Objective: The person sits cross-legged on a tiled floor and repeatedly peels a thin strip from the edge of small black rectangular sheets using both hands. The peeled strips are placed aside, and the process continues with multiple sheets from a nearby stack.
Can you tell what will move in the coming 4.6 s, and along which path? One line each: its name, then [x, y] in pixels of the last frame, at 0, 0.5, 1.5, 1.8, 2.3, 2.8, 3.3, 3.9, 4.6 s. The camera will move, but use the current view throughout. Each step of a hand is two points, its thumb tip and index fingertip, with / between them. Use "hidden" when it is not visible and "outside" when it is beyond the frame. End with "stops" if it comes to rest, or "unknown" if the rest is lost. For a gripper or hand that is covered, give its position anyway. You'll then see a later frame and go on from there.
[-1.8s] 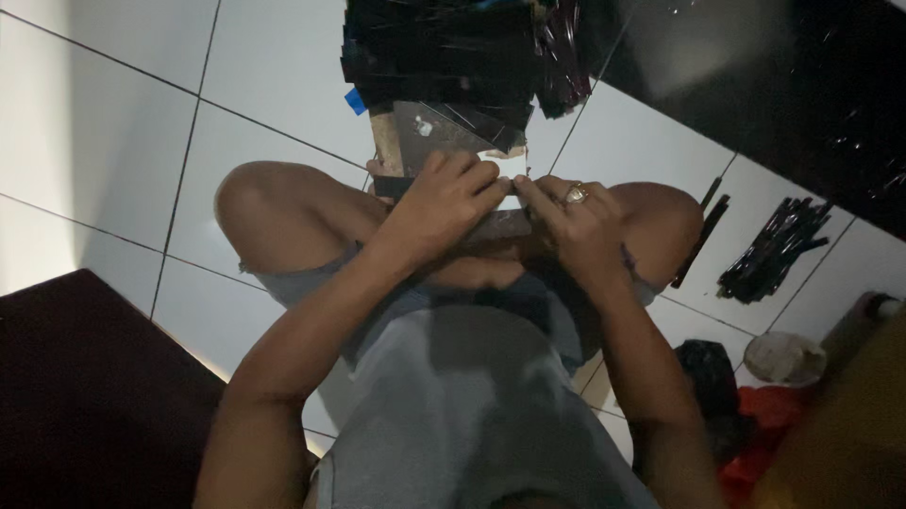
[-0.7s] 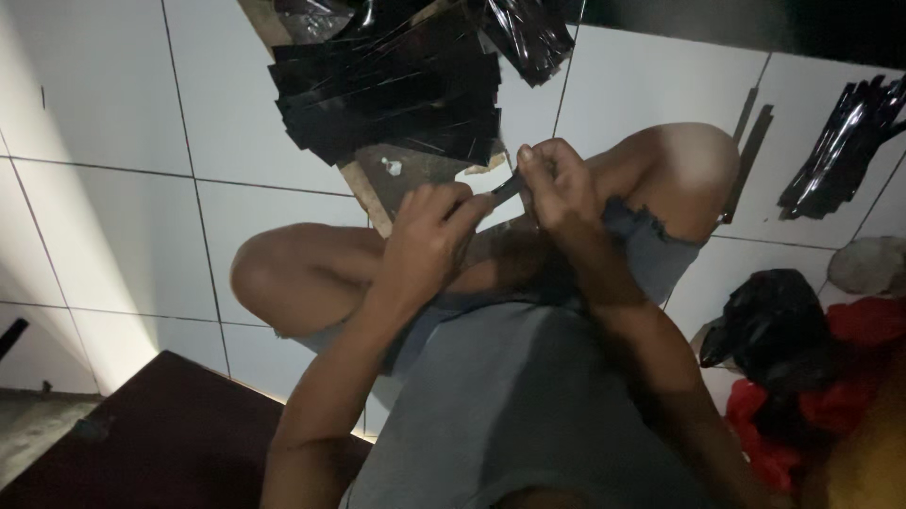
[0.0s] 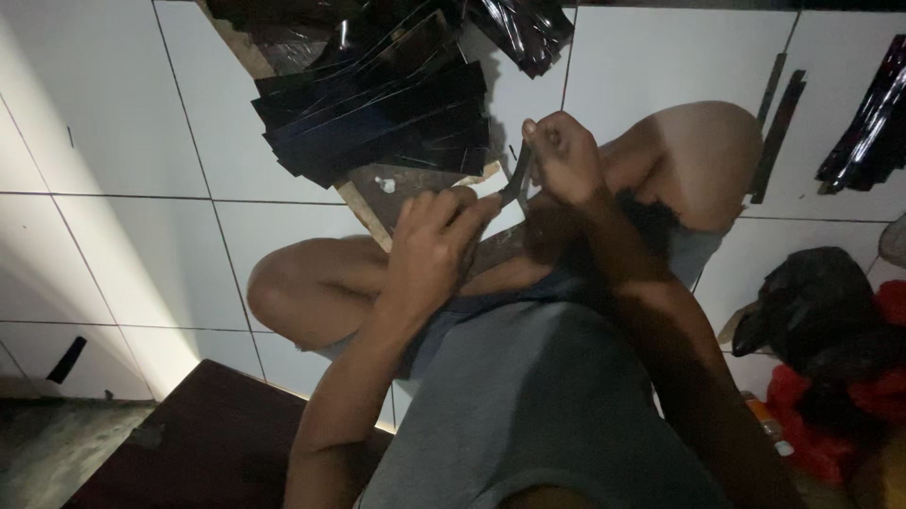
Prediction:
black plastic strip: [515, 184] [518, 174] [486, 185] [419, 201] [401, 212] [403, 219] [470, 187] [478, 192] [487, 189]
left hand: [484, 222]/[495, 198] [483, 232]/[504, 201] [487, 198]/[497, 178] [431, 219]/[437, 184] [452, 206]/[451, 184] [445, 219]/[453, 195] [468, 216]/[469, 195] [450, 226]/[464, 200] [456, 221]/[472, 202]
right hand: [526, 123]/[534, 136] [530, 116]/[534, 134] [485, 317]/[493, 294] [506, 187]/[495, 167] [482, 195]/[469, 174] [493, 200]/[470, 190] [491, 166]/[498, 165] [501, 154]/[503, 169] [502, 142]/[504, 159]

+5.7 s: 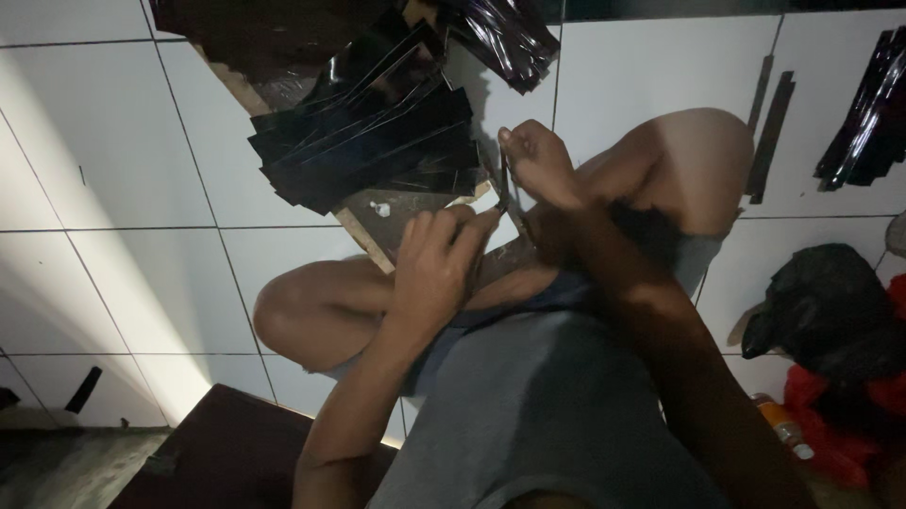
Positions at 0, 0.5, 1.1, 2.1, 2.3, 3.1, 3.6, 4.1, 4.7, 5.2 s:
black plastic strip: [504, 191] [499, 175] [591, 69] outside outside [731, 80] [736, 150] [779, 127] [776, 136] [776, 136]
black plastic strip: hidden hidden hidden hidden hidden hidden hidden hidden [402, 187] [424, 234]
left hand: [484, 236]/[492, 214] [490, 239]/[498, 213] [497, 242]/[503, 204] [414, 205]/[402, 178] [400, 199]/[379, 159] [387, 174]/[371, 140] [386, 176]/[388, 133] [414, 160]/[400, 117] [414, 206]/[413, 173] [459, 229]/[451, 200]
right hand: [503, 132]/[510, 146] [500, 126]/[508, 140] [668, 18]/[668, 29] [528, 53]/[532, 33] [537, 46]/[546, 28] [759, 131]/[782, 105] [746, 179]/[760, 175] [761, 152]/[764, 143] [628, 171]/[625, 149] [486, 201]/[470, 180]

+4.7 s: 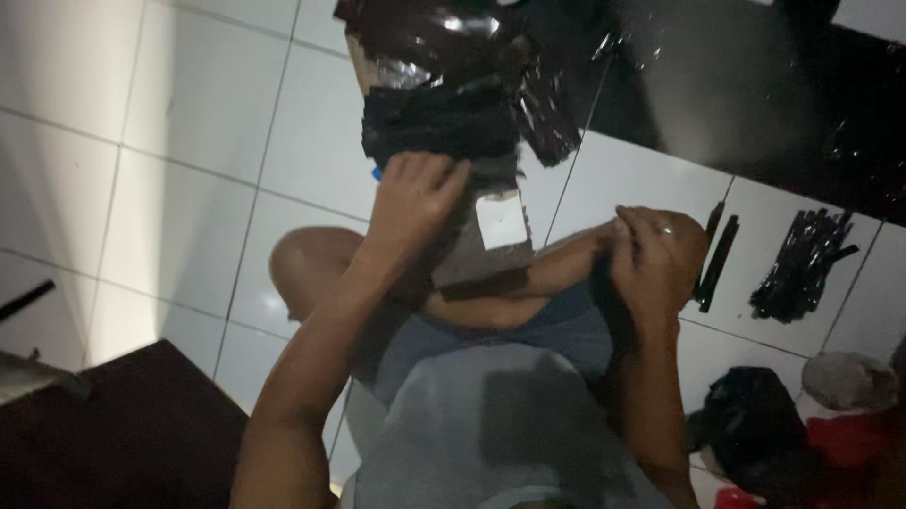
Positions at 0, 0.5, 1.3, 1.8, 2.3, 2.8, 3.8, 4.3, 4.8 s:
black plastic strip: [446, 175] [445, 225] [445, 227] [487, 219] [509, 217] [524, 214] [575, 193] [491, 215] [449, 218]
left hand: [448, 196]/[461, 166] [476, 230]/[478, 203] [476, 237]/[486, 217] [496, 227]/[497, 216] [489, 229]/[495, 219] [488, 231]/[501, 218] [503, 233]/[515, 211] [489, 224]/[495, 199] [486, 233]/[489, 207]
right hand: [620, 225]/[621, 209] [506, 212]/[500, 191] [527, 237]/[511, 218] [518, 199]/[518, 206] [532, 191]/[533, 201] [547, 186]/[549, 197] [659, 179]/[651, 195] [475, 328]/[490, 301] [514, 220]/[514, 201]

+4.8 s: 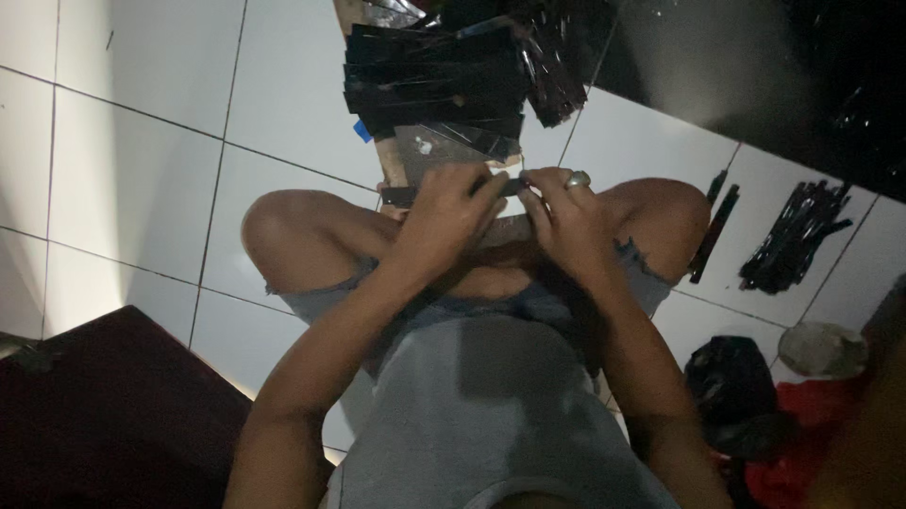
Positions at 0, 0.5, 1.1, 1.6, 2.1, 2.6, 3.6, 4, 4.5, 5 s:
black plastic strip: [456, 191] [449, 197] [481, 198] [508, 203] [523, 198] [524, 198] [532, 191] stops
left hand: [496, 208]/[501, 181] [499, 208]/[503, 193] [507, 209]/[509, 196] [484, 225]/[499, 208] [508, 216]/[524, 196] [494, 222]/[512, 203] [502, 216]/[518, 202] [507, 219]/[524, 202] [507, 222]/[527, 202] [517, 219]/[527, 203]
right hand: [526, 195]/[527, 174] [525, 202]/[521, 187] [547, 185]/[539, 179] [538, 173]/[535, 186] [542, 165]/[540, 179] [543, 162]/[541, 178] [542, 152]/[545, 167] stops

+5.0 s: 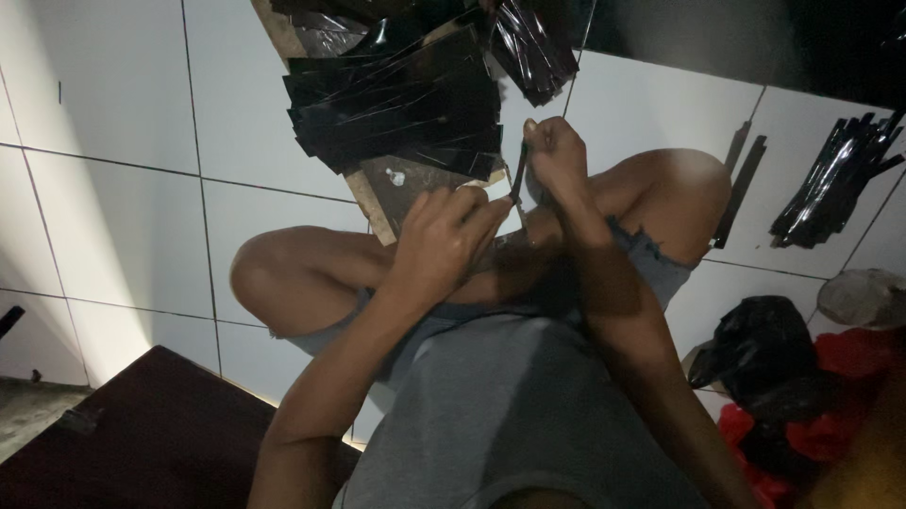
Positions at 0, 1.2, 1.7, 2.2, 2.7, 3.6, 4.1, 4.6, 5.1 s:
black plastic strip: [521, 170] [780, 160] [708, 233] [747, 185] hidden hidden hidden hidden hidden
black plastic strip: hidden hidden hidden [398, 143] [436, 214] [417, 224] [424, 227] [459, 227] [482, 221]
left hand: [497, 220]/[504, 202] [504, 224]/[525, 196] [473, 203]/[481, 173] [437, 139]/[431, 102] [437, 234]/[452, 210] [469, 248]/[465, 212] [493, 248]/[469, 208] [488, 279]/[476, 220] [461, 246]/[462, 222]
right hand: [528, 122]/[535, 137] [810, 199]/[813, 193] [729, 235]/[729, 235] [761, 212]/[760, 210] [643, 190]/[655, 179] [511, 219]/[485, 198] [536, 199]/[528, 184] [510, 193]/[516, 201] [522, 178]/[525, 191]

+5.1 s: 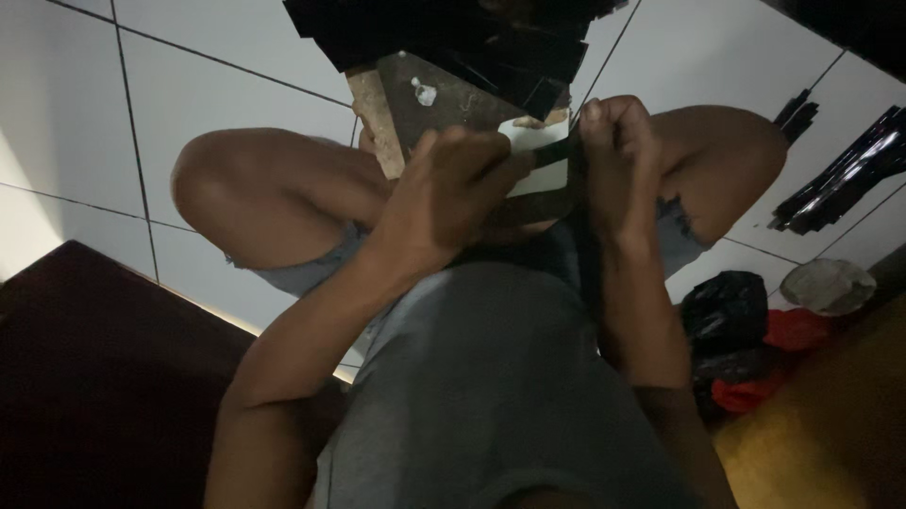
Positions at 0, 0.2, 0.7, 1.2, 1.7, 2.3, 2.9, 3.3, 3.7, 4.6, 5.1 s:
black plastic strip: [535, 157] [545, 155] [559, 149] [567, 144] [578, 122] [610, 226] [455, 154] [443, 157] [441, 159] [534, 149] [549, 159]
left hand: [510, 187]/[524, 156] [535, 212]/[529, 159] [522, 211]/[540, 152] [539, 201]/[548, 153] [548, 184]/[565, 136] [596, 190]/[609, 152] [478, 183]/[499, 156] [510, 171]/[517, 141] [505, 182]/[518, 158] [531, 176]/[551, 147] [510, 183]/[549, 164]
right hand: [592, 107]/[586, 125] [595, 100]/[588, 118] [599, 82]/[594, 106] [601, 63]/[597, 84] [621, 52]/[619, 62] [688, 240]/[685, 227] [549, 165]/[554, 137] [544, 170]/[543, 142] [554, 163]/[536, 152] [565, 126]/[565, 136] [578, 123]/[566, 141]

